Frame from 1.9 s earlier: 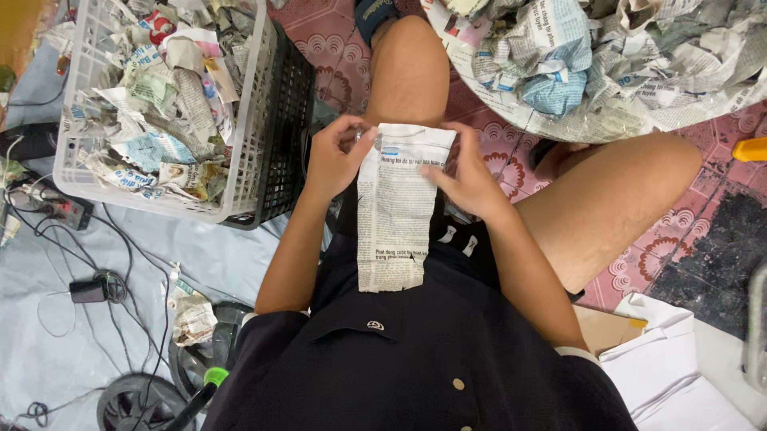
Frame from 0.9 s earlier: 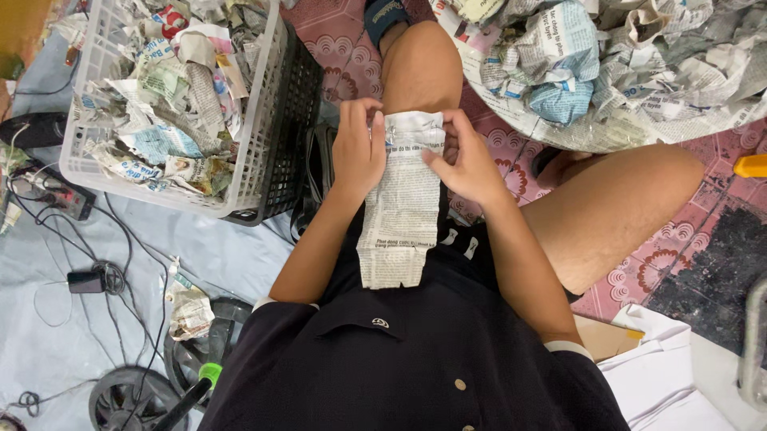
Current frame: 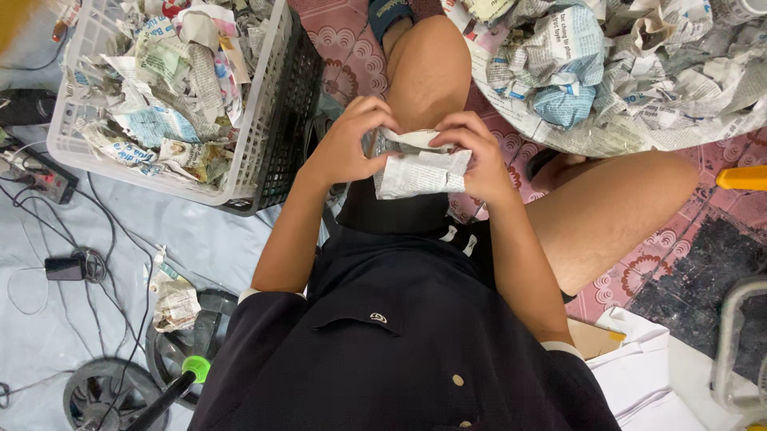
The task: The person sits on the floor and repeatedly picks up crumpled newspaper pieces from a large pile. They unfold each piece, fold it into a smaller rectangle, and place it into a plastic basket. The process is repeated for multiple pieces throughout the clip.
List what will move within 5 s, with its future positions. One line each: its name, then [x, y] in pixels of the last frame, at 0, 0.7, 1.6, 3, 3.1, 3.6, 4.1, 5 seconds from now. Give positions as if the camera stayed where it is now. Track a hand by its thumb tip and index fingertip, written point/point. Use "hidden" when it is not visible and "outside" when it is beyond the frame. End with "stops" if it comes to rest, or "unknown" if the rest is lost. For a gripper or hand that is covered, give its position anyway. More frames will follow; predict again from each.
newspaper strip wrapping: [419, 165] [421, 177] [426, 198] [424, 208] [428, 212] [431, 231] [443, 191] outside
left hand: [392, 158]/[393, 132] [391, 164]/[406, 138] [404, 177]/[402, 163] [414, 221]/[419, 208] [415, 231]/[420, 220] [406, 242]/[417, 227] [425, 209]/[441, 176] outside
right hand: [430, 168]/[435, 144] [432, 161]/[439, 139] [427, 177]/[425, 156] [429, 213]/[431, 186] [429, 213]/[432, 190] [427, 202]/[431, 185] [463, 201]/[445, 163] outside

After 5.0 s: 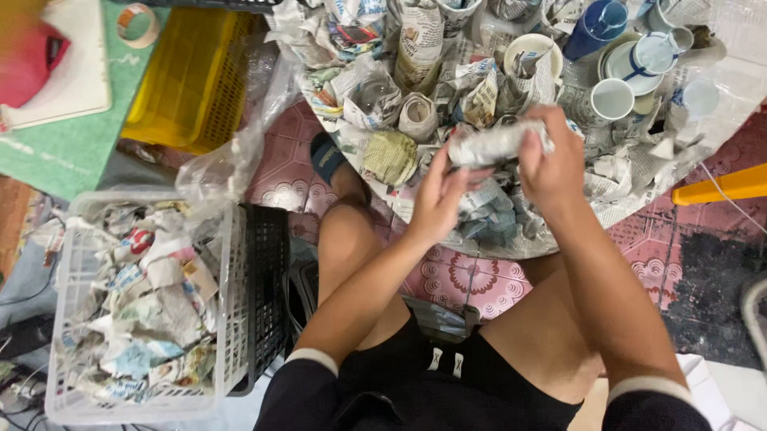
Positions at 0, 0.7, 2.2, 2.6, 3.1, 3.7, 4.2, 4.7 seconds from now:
newspaper strip wrapping: [497, 144] [440, 76] hidden hidden hidden hidden hidden [449, 90]
torn newspaper sheet: hidden hidden hidden [152, 318] [179, 269] [165, 314] [458, 271] [550, 243]
left hand: [471, 172]/[465, 133] [492, 202]/[500, 166] [294, 348]/[288, 334] [226, 324]/[219, 312] [228, 257]/[212, 251] [173, 325]/[168, 324] [429, 303]/[437, 299] [528, 251]/[532, 234]
right hand: [527, 128]/[528, 118] [435, 80]/[440, 54] [285, 388]/[254, 364] outside [309, 393]/[296, 391] [299, 387]/[282, 367] [451, 278]/[452, 229] [540, 253]/[538, 217]

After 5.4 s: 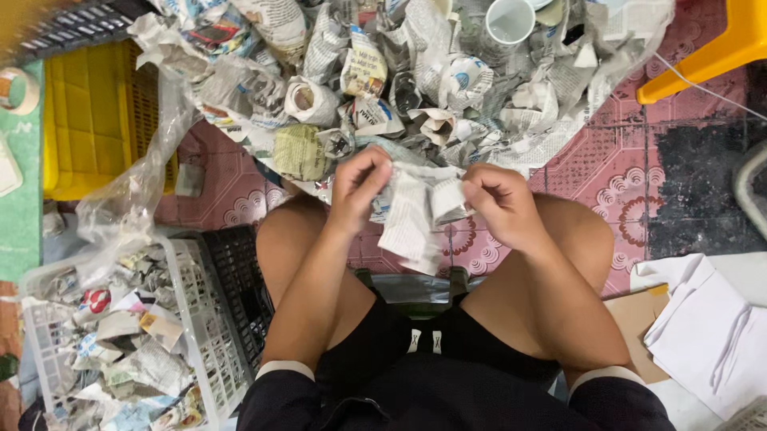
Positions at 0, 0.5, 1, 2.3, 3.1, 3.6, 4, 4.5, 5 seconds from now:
torn newspaper sheet: [417, 210] [411, 178] [411, 210] [420, 179] [446, 269] [426, 299] [379, 305] [341, 325] [393, 318]
left hand: [388, 166]/[387, 177] [419, 189]/[415, 171] [408, 223]/[420, 176] [379, 223]/[347, 190] [386, 256]/[353, 188] [355, 330]/[350, 335] [354, 401]/[356, 405] [366, 318]/[357, 290] [396, 237]/[357, 183]
right hand: [463, 187]/[469, 202] [447, 175]/[449, 172] [434, 215]/[432, 173] [495, 139]/[479, 142] [522, 216]/[520, 214] [460, 224]/[452, 215] [437, 218]/[425, 213] [373, 232]/[373, 226] [442, 239]/[442, 235]

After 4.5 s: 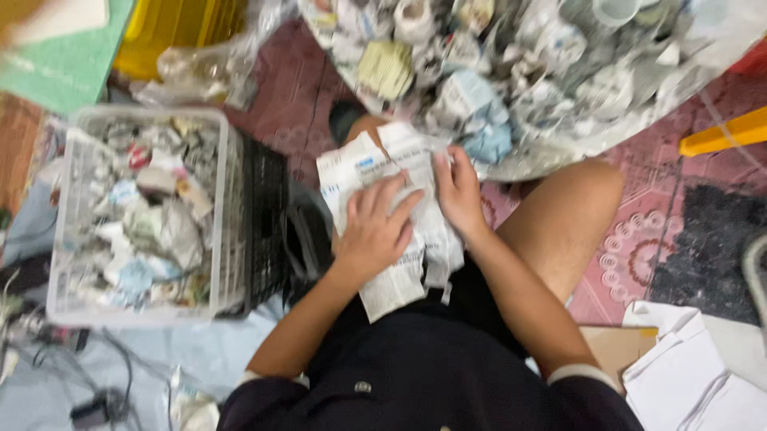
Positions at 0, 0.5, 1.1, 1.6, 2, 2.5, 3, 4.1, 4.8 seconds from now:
torn newspaper sheet: [389, 221] [443, 221] [516, 158] [522, 145] [517, 159] [497, 167] [478, 253] [378, 203] [369, 217]
small clear stemmed glass: hidden hidden hidden hidden outside [727, 77] [490, 326] [428, 281] [374, 180]
left hand: [411, 228]/[413, 197] [477, 143]/[463, 78] [562, 90]/[563, 86] [569, 97]/[559, 101] [562, 99]/[560, 96] [533, 115]/[527, 107] [512, 223]/[499, 210] [384, 142]/[380, 136] [368, 149]/[373, 132]
right hand: [436, 159]/[435, 156] [501, 181]/[500, 178] outside outside outside [737, 77]/[745, 49] [511, 318]/[477, 289] [435, 256]/[414, 256] [383, 189]/[386, 166]

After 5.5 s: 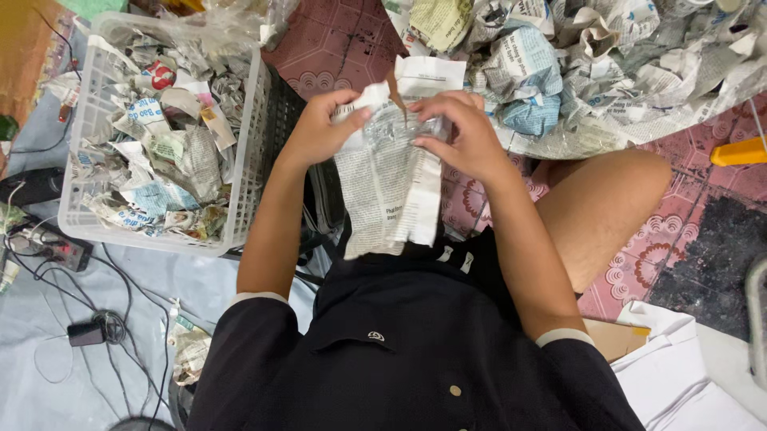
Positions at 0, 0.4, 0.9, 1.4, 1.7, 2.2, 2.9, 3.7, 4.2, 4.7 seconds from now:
torn newspaper sheet: [393, 168] [395, 172] [401, 188] [398, 204] [406, 196] [405, 194] [403, 206] [394, 224] [494, 199] [591, 49]
left hand: [368, 118]/[367, 110] [388, 155]/[391, 131] [400, 187]/[401, 163] [390, 184]/[394, 147] [391, 177]/[392, 163] [383, 186]/[394, 171] [382, 211]/[389, 201] [374, 226]/[369, 194] [498, 207]/[489, 182] [594, 40]/[589, 2]
right hand: [414, 147]/[421, 121] [430, 133]/[445, 98] [460, 168]/[445, 161] [432, 179]/[435, 149] [435, 178]/[439, 149] [431, 186]/[425, 166] [424, 218]/[422, 203] [419, 248]/[418, 225] [504, 217]/[534, 204] [611, 55]/[633, 21]

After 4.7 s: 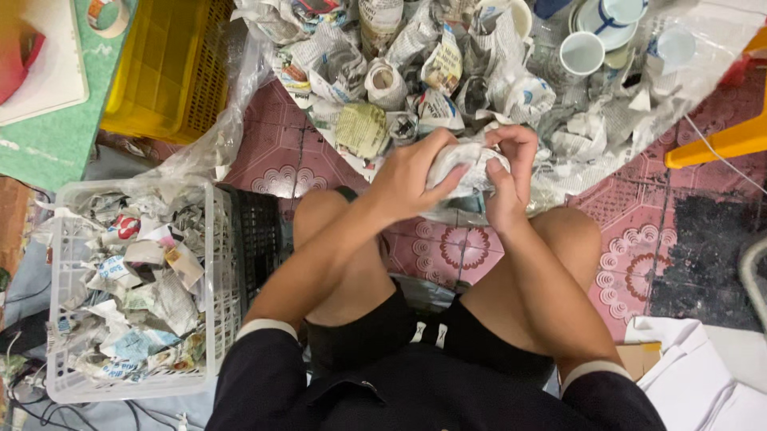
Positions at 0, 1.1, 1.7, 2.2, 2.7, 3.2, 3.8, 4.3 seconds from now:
torn newspaper sheet: [467, 165] [410, 63] hidden hidden hidden hidden hidden hidden
left hand: [463, 166]/[451, 135] [429, 84]/[416, 54] [335, 222]/[324, 201] [233, 347]/[228, 340] [200, 348]/[204, 343] [178, 229]/[180, 217] [140, 286]/[121, 272] [194, 276]/[163, 266]
right hand: [488, 163]/[498, 133] [454, 172]/[459, 143] [416, 217]/[408, 197] [251, 384]/[233, 384] [243, 376]/[231, 362] [266, 351]/[254, 329] [261, 353]/[249, 331] [261, 358]/[248, 343]

